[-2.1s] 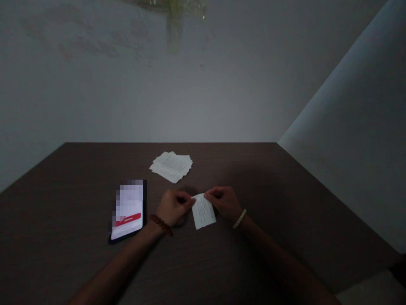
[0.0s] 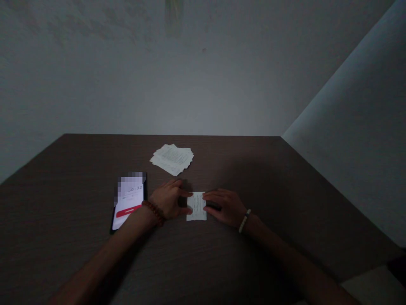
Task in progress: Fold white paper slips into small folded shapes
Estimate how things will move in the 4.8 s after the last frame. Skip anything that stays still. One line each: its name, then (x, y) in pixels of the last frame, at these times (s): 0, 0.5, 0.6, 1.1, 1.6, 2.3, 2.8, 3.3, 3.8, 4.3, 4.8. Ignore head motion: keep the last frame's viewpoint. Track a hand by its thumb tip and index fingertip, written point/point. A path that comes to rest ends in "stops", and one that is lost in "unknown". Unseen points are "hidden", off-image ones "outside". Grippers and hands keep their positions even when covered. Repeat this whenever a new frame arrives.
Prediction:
small white printed paper slip: (197, 206) (198, 206) (197, 206) (197, 207) (195, 209) (200, 195) (203, 196) (202, 203) stops
left hand: (190, 212)/(192, 195) (195, 212)/(192, 195) (195, 212)/(191, 195) (190, 216)/(193, 191) (194, 204)/(195, 198) (193, 194)/(191, 200) (196, 195)/(195, 201) (192, 196)/(192, 195) (192, 205)/(191, 198) (193, 208)/(187, 202) (191, 214)/(191, 199)
right hand: (205, 209)/(202, 200) (205, 216)/(202, 201) (205, 217)/(202, 200) (206, 216)/(202, 194) (204, 215)/(198, 189) (207, 189)/(206, 190) (206, 187)/(205, 189) (202, 194)/(203, 194) (203, 195)/(202, 193) (202, 197)/(202, 196) (205, 204)/(196, 204)

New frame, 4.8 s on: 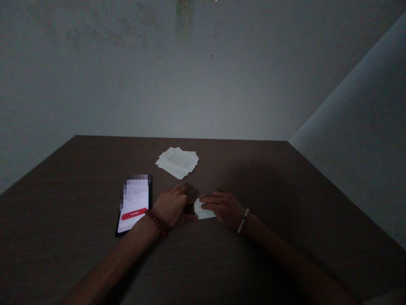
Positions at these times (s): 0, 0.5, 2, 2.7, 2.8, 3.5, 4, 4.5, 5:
small white printed paper slip: (205, 209) (204, 210) (208, 204) (209, 203) (208, 203) (206, 205) (203, 210) (205, 199) (206, 218)
left hand: (196, 219)/(196, 203) (197, 216)/(195, 204) (199, 209)/(209, 195) (198, 212)/(205, 200) (199, 211)/(202, 200) (199, 213)/(198, 206) (193, 209)/(193, 197) (194, 211)/(194, 206) (189, 225)/(197, 221)
right hand: (210, 208)/(201, 208) (212, 209)/(203, 210) (215, 208)/(210, 203) (216, 208)/(211, 203) (216, 208)/(211, 204) (214, 207)/(211, 202) (207, 205)/(204, 199) (212, 200)/(210, 202) (209, 212)/(209, 211)

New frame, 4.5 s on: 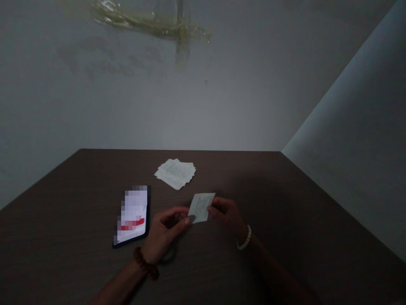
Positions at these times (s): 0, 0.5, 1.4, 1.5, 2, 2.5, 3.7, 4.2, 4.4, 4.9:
small white printed paper slip: (201, 208) (201, 226) (196, 222) (198, 224) (198, 223) (200, 220) (200, 224) (200, 227) stops
left hand: (190, 219)/(191, 215) (185, 233)/(192, 229) (186, 218)/(193, 219) (187, 219)/(194, 220) (191, 216)/(193, 217) (194, 227)/(197, 217) (195, 219)/(194, 221) stops
right hand: (208, 208)/(206, 211) (205, 221)/(205, 219) (208, 207)/(202, 215) (204, 210)/(201, 217) (201, 219)/(199, 216) (203, 213)/(203, 213) (201, 215)/(201, 216) (202, 215)/(200, 218) (201, 215)/(200, 217) (200, 219)/(201, 218)

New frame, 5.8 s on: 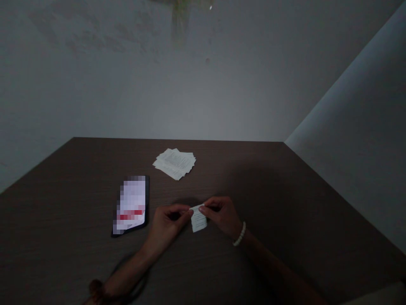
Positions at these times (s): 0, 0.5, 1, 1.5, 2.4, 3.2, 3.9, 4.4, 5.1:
left hand: (194, 211)/(194, 213) (195, 212)/(194, 215) (193, 210)/(193, 212) (194, 213)/(198, 215) (191, 212)/(192, 216) (190, 212)/(190, 216) (188, 205)/(191, 207) (188, 204)/(191, 205) (189, 209)/(190, 207)

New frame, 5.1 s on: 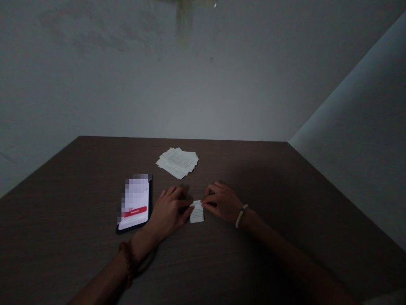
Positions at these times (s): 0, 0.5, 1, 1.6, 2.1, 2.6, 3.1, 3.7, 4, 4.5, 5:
left hand: (192, 208)/(193, 206) (192, 207)/(193, 205) (194, 210)/(193, 204) (195, 213)/(196, 202) (194, 212)/(198, 199) (193, 211)/(197, 198) (195, 212)/(197, 204) (193, 209)/(194, 205) (192, 209)/(194, 205) (193, 209)/(193, 213) (192, 210)/(201, 203)
right hand: (202, 206)/(202, 205) (203, 210)/(203, 204) (204, 219)/(203, 204) (203, 208)/(203, 203) (203, 208)/(199, 199) (205, 209)/(205, 203) (207, 209)/(204, 200) (208, 212)/(199, 212) (207, 210)/(202, 207) stops

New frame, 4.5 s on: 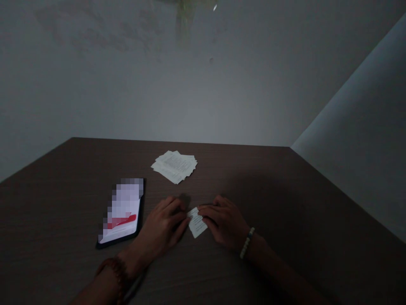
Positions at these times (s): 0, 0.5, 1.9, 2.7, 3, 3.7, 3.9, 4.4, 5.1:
small white printed paper slip: (197, 223) (200, 225) (200, 222) (202, 215) (199, 216) (202, 223) (201, 224) (200, 220) (202, 215)
left hand: (189, 219)/(189, 223) (187, 220)/(198, 212) (193, 226)/(195, 212) (190, 224)/(199, 221) (191, 229)/(198, 214) (187, 236)/(201, 226) (187, 237)/(203, 219) (190, 236)/(201, 223) (191, 238)/(201, 225)
right hand: (205, 220)/(198, 215) (208, 219)/(197, 219) (210, 218)/(208, 219) (211, 210)/(208, 206) (208, 221)/(204, 221) (212, 217)/(206, 218) (206, 229)/(205, 219) (210, 220)/(206, 218) (210, 217)/(208, 205)

